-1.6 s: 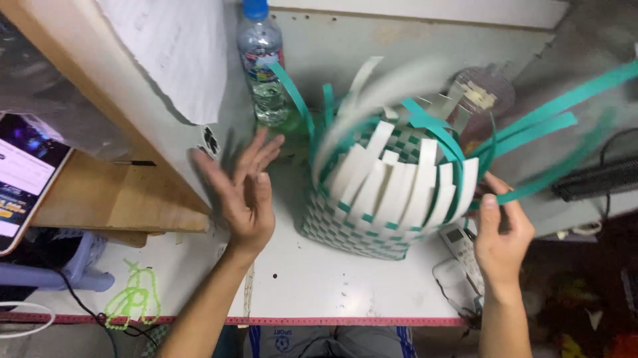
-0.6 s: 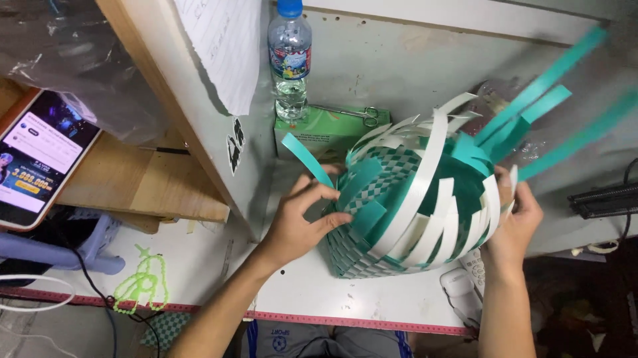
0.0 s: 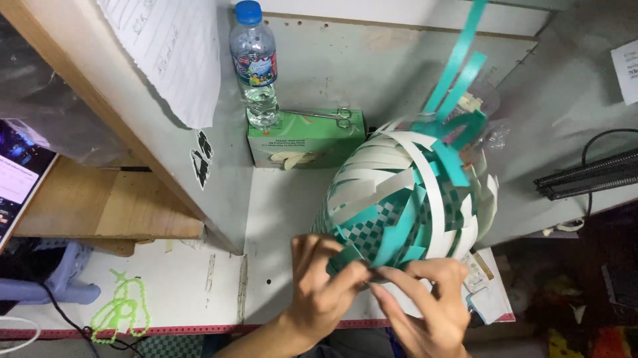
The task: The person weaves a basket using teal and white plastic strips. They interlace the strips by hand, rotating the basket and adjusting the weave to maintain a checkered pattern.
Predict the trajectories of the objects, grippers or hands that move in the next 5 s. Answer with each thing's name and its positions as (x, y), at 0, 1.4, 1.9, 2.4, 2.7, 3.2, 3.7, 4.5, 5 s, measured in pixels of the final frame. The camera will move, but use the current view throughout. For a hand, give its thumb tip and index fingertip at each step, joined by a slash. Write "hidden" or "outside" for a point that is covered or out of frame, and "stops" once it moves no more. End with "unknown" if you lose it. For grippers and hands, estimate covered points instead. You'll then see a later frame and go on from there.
teal and white woven basket: (404, 209) (397, 189) (400, 193) (400, 193) (401, 190) (405, 191) (403, 188) stops
left hand: (371, 260)/(361, 272) (372, 256)/(400, 210) (384, 247)/(397, 271) (375, 264)/(396, 278) (362, 258)/(365, 270) (353, 262)/(368, 264) (364, 250)/(365, 263) (338, 244)/(382, 269) (349, 253)/(366, 267)
right hand: (377, 281)/(387, 266) (408, 253)/(413, 263) (418, 255)/(415, 265) (422, 255)/(423, 264) (425, 256)/(430, 270) (447, 263)/(452, 264) (457, 260)/(456, 252) (404, 263)/(419, 270) (420, 262)/(416, 257)

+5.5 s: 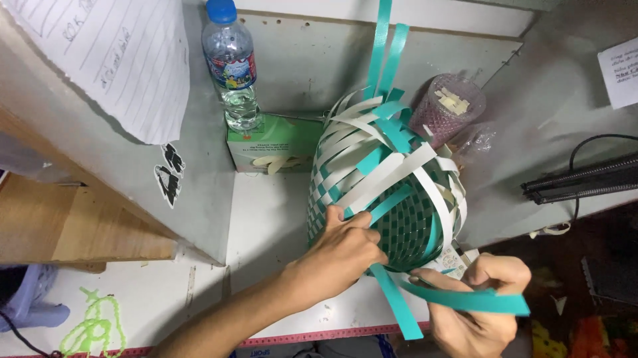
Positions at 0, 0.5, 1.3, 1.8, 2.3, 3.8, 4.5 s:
left hand: (345, 256)/(381, 266) (344, 257)/(382, 264) (326, 246)/(354, 261) (340, 264)/(362, 279) (360, 268)/(358, 266) (372, 259)/(368, 264) (336, 253)/(347, 258)
right hand: (430, 268)/(421, 266) (449, 271)/(460, 259) (404, 275)/(417, 255) (406, 272)/(402, 275) (417, 267)/(422, 267) (402, 267)/(420, 282) (426, 262)/(416, 268)

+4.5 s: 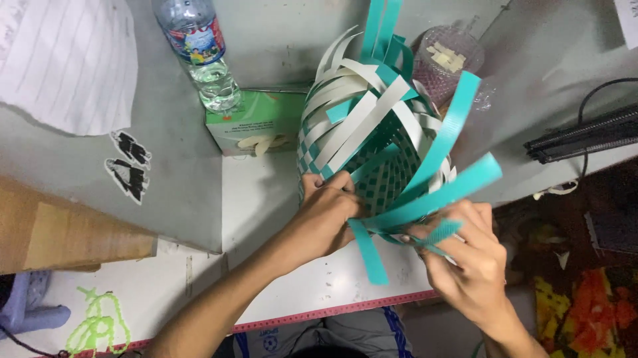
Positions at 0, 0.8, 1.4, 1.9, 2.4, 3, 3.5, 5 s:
teal and white woven basket: (374, 154) (367, 150) (375, 157) (361, 138) (350, 124) (355, 110) (355, 116) (366, 129)
left hand: (329, 229)/(340, 234) (328, 231)/(333, 231) (325, 233)/(358, 243) (347, 189)/(339, 189) (330, 144)/(331, 144) (328, 72)/(316, 68) (330, 73)/(320, 68) (346, 131)/(339, 126)
right hand: (420, 231)/(409, 238) (426, 225)/(413, 235) (447, 247)/(458, 243) (351, 237)/(412, 177) (349, 227)/(406, 159) (384, 200)/(409, 146) (374, 205)/(375, 205) (368, 225)/(367, 211)

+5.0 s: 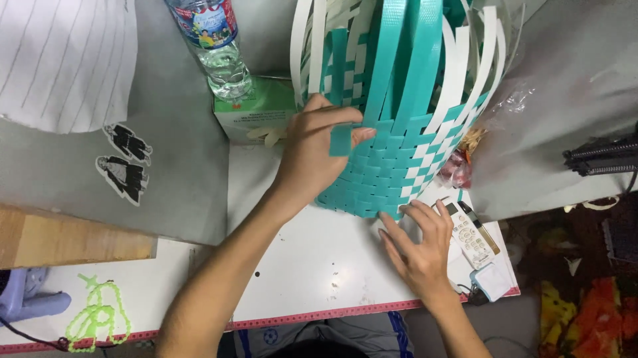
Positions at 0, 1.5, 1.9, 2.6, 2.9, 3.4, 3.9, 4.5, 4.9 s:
teal and white woven basket: (391, 129) (391, 166) (371, 188) (375, 202) (369, 193) (354, 192) (340, 192) (345, 191) (336, 197)
left hand: (370, 131)/(363, 126) (311, 146)/(239, 107) (304, 261)/(252, 192) (353, 332)/(376, 251) (368, 256)/(394, 256) (329, 315)/(299, 240) (336, 299)/(304, 278) (330, 295)/(304, 295) (325, 302)/(292, 303)
right hand: (384, 230)/(384, 216) (474, 232)/(448, 202) (464, 244)/(462, 209) (463, 224)/(464, 195) (467, 232)/(458, 201) (434, 250)/(408, 224) (392, 256)/(402, 223) (392, 253)/(400, 228) (402, 294)/(414, 265)

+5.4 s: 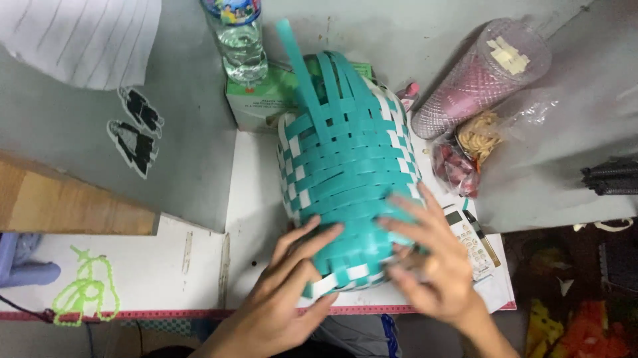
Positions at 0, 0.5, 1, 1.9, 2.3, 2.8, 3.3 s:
left hand: (337, 291)/(308, 297) (344, 286)/(312, 273) (348, 278)/(358, 255) (343, 276)/(354, 252) (338, 276)/(347, 254) (326, 290)/(337, 264) (331, 287)/(337, 265)
right hand: (389, 268)/(402, 270) (394, 254)/(396, 216) (372, 255)/(369, 225) (406, 234)/(383, 224) (395, 231)/(381, 226) (407, 267)/(398, 225) (383, 273)/(389, 249)

